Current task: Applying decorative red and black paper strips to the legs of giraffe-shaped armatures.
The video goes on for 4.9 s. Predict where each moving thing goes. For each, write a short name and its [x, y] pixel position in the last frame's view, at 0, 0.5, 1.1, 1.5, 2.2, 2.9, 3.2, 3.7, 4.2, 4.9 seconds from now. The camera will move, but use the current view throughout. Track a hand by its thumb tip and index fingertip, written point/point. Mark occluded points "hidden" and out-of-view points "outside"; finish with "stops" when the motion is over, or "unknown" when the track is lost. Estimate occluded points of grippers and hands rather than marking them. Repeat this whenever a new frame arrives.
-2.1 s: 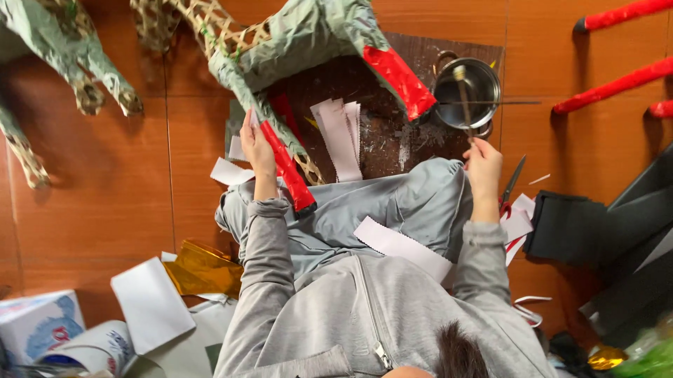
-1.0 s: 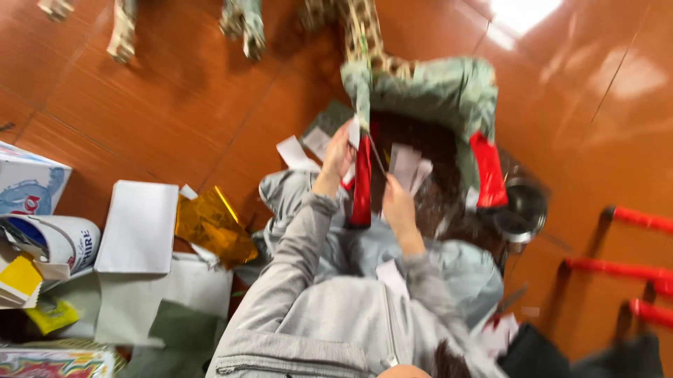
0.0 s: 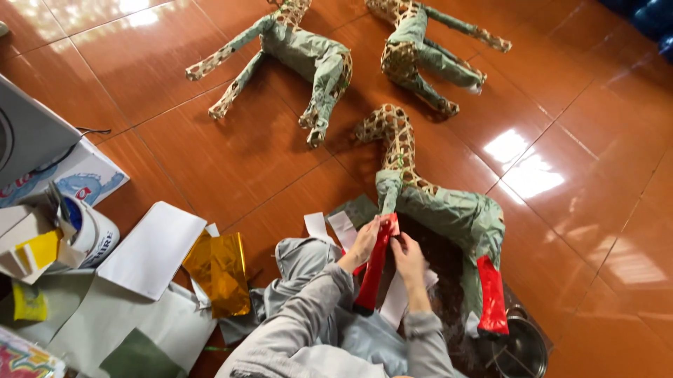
giraffe armature with green paper body and red legs: [440, 210] [442, 204] [440, 204] [440, 201] [438, 201] [455, 210] [469, 178] [484, 153] [438, 199] [455, 213]
left hand: [378, 216]/[393, 217] [389, 228]/[386, 215] [392, 236]/[388, 224] [390, 234]/[387, 222] [381, 231]/[381, 220] [402, 263]/[387, 253] [409, 261]/[405, 246] [442, 271]/[450, 251] [414, 283]/[415, 272] [380, 276]/[383, 287]
right hand: [397, 241]/[402, 235] [399, 218]/[396, 226] [401, 220]/[395, 227] [391, 230]/[386, 228] [405, 213]/[382, 220] [431, 244]/[422, 238] [466, 254]/[449, 234] [463, 324]/[457, 313] outside outside

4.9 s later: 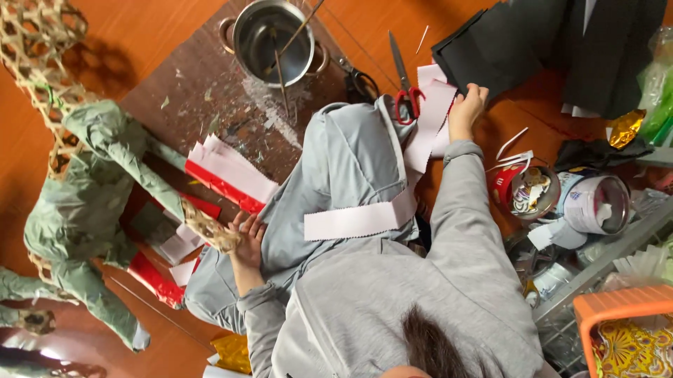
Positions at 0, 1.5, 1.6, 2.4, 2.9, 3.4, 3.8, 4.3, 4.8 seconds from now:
giraffe armature with green paper body and red legs: [89, 184] [84, 191] [78, 193] [74, 267] stops
black paper square: [473, 58] [470, 53] [478, 51] [314, 137] [364, 111] [414, 84] [309, 141] [287, 184] [259, 204]
black paper sheet: [478, 58] [464, 60] [472, 58] [297, 174] [306, 154] [414, 54] [408, 80] stops
left hand: [227, 223]/[241, 210] [241, 219]/[247, 210] [243, 218]/[255, 209] [283, 183]/[294, 178] [277, 182]/[291, 176] [277, 193]/[289, 172] [285, 194]/[291, 174] [270, 198]/[280, 192] [239, 226]/[250, 213]
right hand: [459, 94]/[468, 86] [481, 74]/[486, 67] [479, 71]/[482, 61] [334, 145]/[330, 141] [367, 121]/[353, 110] [426, 75]/[428, 63] [314, 173]/[290, 164] [292, 173]/[282, 153] [272, 185]/[264, 179]

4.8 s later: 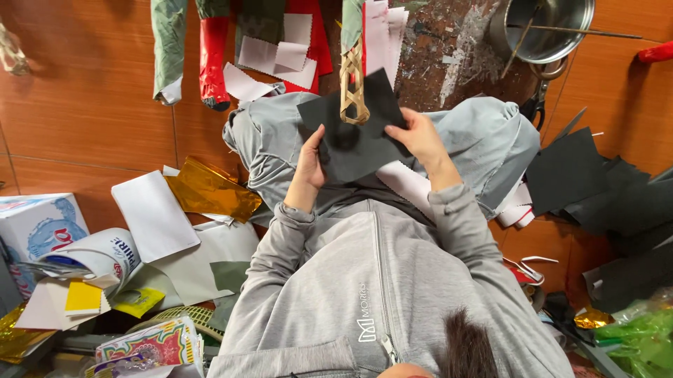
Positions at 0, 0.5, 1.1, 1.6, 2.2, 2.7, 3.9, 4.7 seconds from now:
giraffe armature with green paper body and red legs: [213, 21] [213, 21] [213, 21] outside outside outside [221, 29] outside
black paper square: [354, 128] [348, 117] [337, 98] [320, 121] [318, 105] [354, 113] [352, 119] [351, 112]
left hand: [322, 127]/[340, 127] [317, 121]/[338, 122] [325, 119]/[339, 107] [331, 124]/[321, 110] [327, 100]/[305, 85] [350, 97]/[330, 66] [341, 84]/[362, 80] [362, 105]/[360, 98]
right hand: [386, 129]/[383, 115] [393, 110]/[396, 85] [353, 104]/[363, 103] [338, 110]/[344, 104] [331, 98]/[335, 100] [361, 80]/[355, 86] [331, 69]/[357, 29] [414, 189]/[427, 183]

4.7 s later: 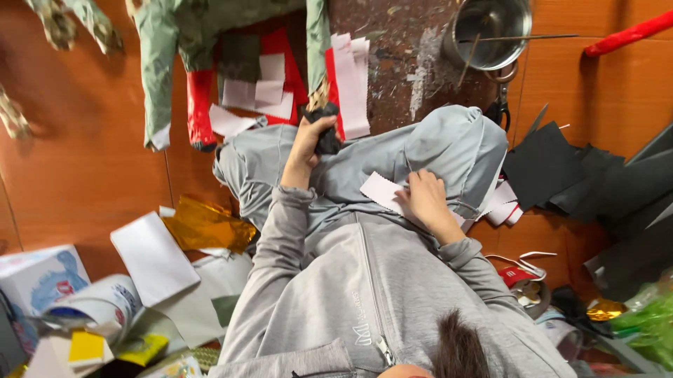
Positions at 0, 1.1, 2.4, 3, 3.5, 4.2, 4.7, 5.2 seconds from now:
giraffe armature with green paper body and red legs: [237, 16] outside [194, 42] [211, 12] [176, 30] [213, 87] stops
black paper square: [324, 126] [322, 143] [328, 147] [337, 128] hidden hidden [349, 144] [349, 144]
long red paper strip with white back: hidden hidden [414, 152] [419, 132] [409, 139] [408, 127] [417, 115] [421, 119]
left hand: [334, 118]/[331, 113] [334, 132]/[329, 124] [321, 101]/[331, 101] [330, 85]/[331, 97] [310, 105]/[313, 117] [328, 119]/[331, 121] [324, 119]/[329, 120] [330, 133]/[330, 118]
right hand: [396, 194]/[407, 186] [478, 19]/[488, 8] [346, 134]/[338, 118] [348, 129]/[345, 104] [324, 146]/[313, 125] [380, 135]/[370, 147] [375, 124]/[370, 124] [371, 123]/[368, 122]

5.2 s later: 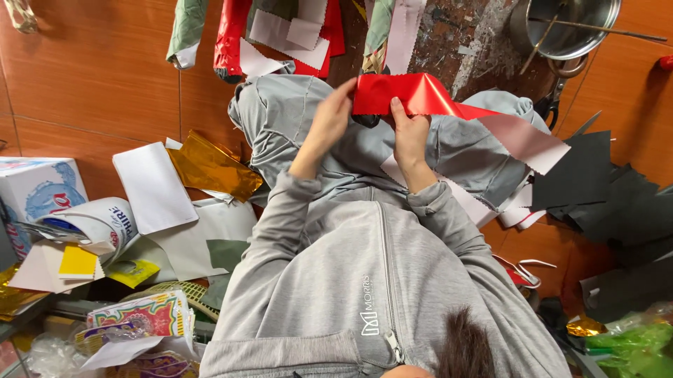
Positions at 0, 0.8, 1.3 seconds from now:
left hand: [348, 97]/[352, 80] [380, 103]/[372, 92] [369, 92]/[373, 86]
right hand: [396, 97]/[393, 94] [397, 102]/[390, 110] [378, 84]/[387, 67]

